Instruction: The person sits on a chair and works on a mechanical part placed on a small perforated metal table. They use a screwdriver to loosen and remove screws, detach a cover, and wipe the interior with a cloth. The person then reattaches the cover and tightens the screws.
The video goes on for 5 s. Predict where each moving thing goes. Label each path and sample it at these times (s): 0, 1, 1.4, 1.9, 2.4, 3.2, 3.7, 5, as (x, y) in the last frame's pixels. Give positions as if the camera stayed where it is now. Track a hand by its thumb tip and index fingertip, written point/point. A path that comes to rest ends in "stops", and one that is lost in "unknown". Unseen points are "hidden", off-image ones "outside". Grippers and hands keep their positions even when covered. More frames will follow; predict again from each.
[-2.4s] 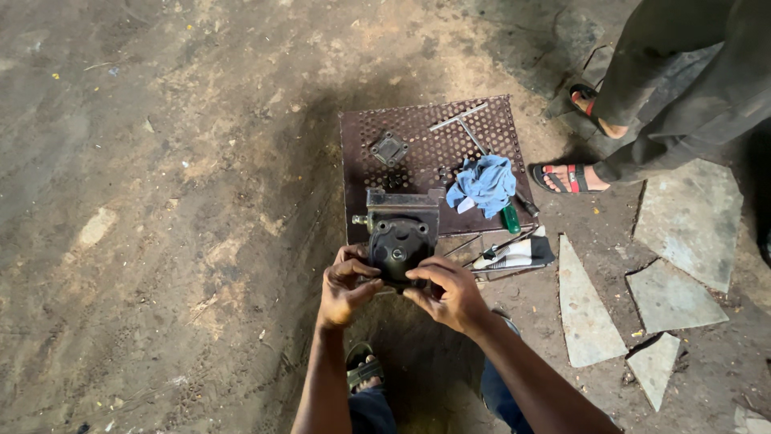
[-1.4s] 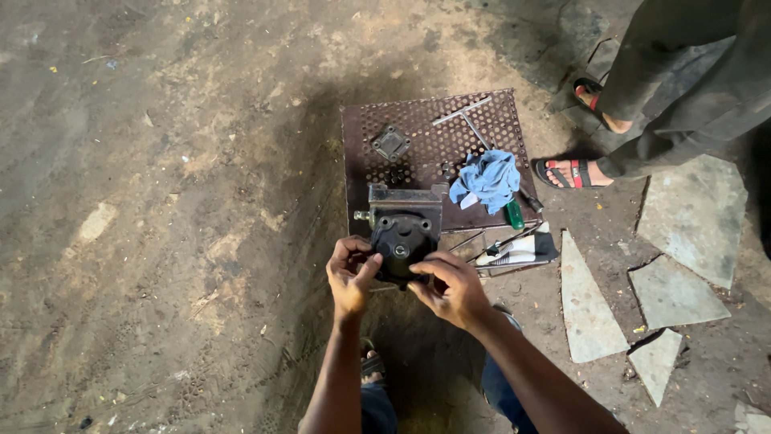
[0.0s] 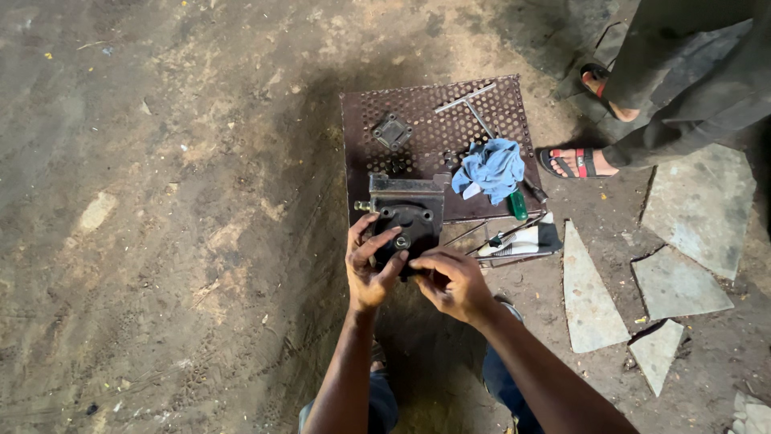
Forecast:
blue cloth: (490, 169) (490, 169) (490, 169) (490, 169) (466, 175) (379, 244) (394, 213) (335, 233)
green-handled screwdriver: (517, 201) (517, 201) (517, 201) (517, 201) (517, 201) (517, 201) (517, 201) (501, 191)
left hand: (402, 255)/(395, 231) (372, 246)/(371, 234) (402, 256)/(395, 232) (409, 249)/(388, 238) (402, 262)/(391, 245) (413, 260)/(397, 241) (412, 269)/(382, 228) (344, 238)/(326, 226)
right hand: (415, 279)/(414, 262) (410, 275)/(415, 263) (445, 251)/(439, 244) (470, 229)/(476, 198) (486, 208)/(495, 178) (397, 258)/(394, 236) (433, 222)/(425, 214) (530, 198)/(531, 192)

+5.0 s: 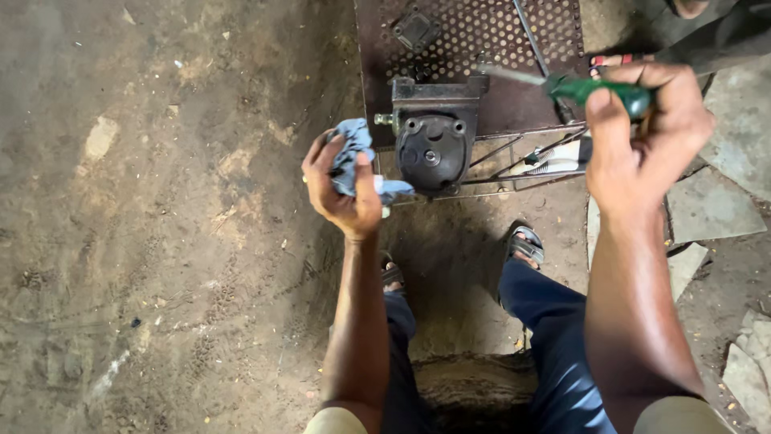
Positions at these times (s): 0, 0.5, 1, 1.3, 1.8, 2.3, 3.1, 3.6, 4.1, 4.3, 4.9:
blue cloth: (358, 163) (399, 183) (392, 177) (390, 179) (390, 179) (387, 176) (364, 173) (395, 176) stops
green-handled screwdriver: (572, 88) (491, 146) (535, 134) (534, 136) (534, 143) (513, 167) (548, 145) (515, 132) (472, 123) (438, 125) (403, 126)
left hand: (360, 153)/(338, 139) (400, 152)/(387, 153) (412, 183)/(406, 150) (411, 180)/(404, 150) (411, 180)/(404, 151) (378, 171)/(379, 138) (356, 155)/(355, 141) (441, 172)/(428, 144) (440, 169)/(427, 145) stops
right hand: (610, 98)/(612, 89) (468, 158)/(471, 155) (527, 140)/(549, 128) (520, 137)/(543, 132) (512, 141)/(541, 137) (494, 171)/(520, 163) (536, 142)/(575, 105) (491, 143)/(581, 84) (450, 138)/(505, 73) (428, 132)/(444, 77) (387, 137)/(377, 85)

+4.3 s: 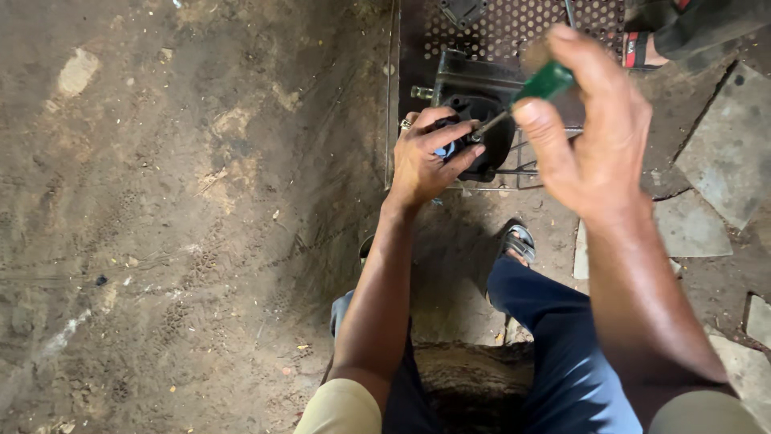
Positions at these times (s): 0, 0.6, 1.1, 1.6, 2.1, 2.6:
blue cloth: (443, 151) (447, 149) (450, 148) (449, 147) (450, 146) (371, 156)
green-handled screwdriver: (524, 99) (494, 93) (511, 111) (509, 112) (513, 112) (679, 123)
left hand: (479, 151)/(471, 124) (481, 147)/(472, 126) (484, 146)/(475, 122) (485, 144)/(475, 121) (485, 143)/(476, 120) (344, 112)/(350, 114)
right hand: (513, 105)/(563, 44) (477, 101)/(492, 40) (495, 120)/(522, 71) (493, 118)/(520, 73) (525, 102)/(532, 63) outside

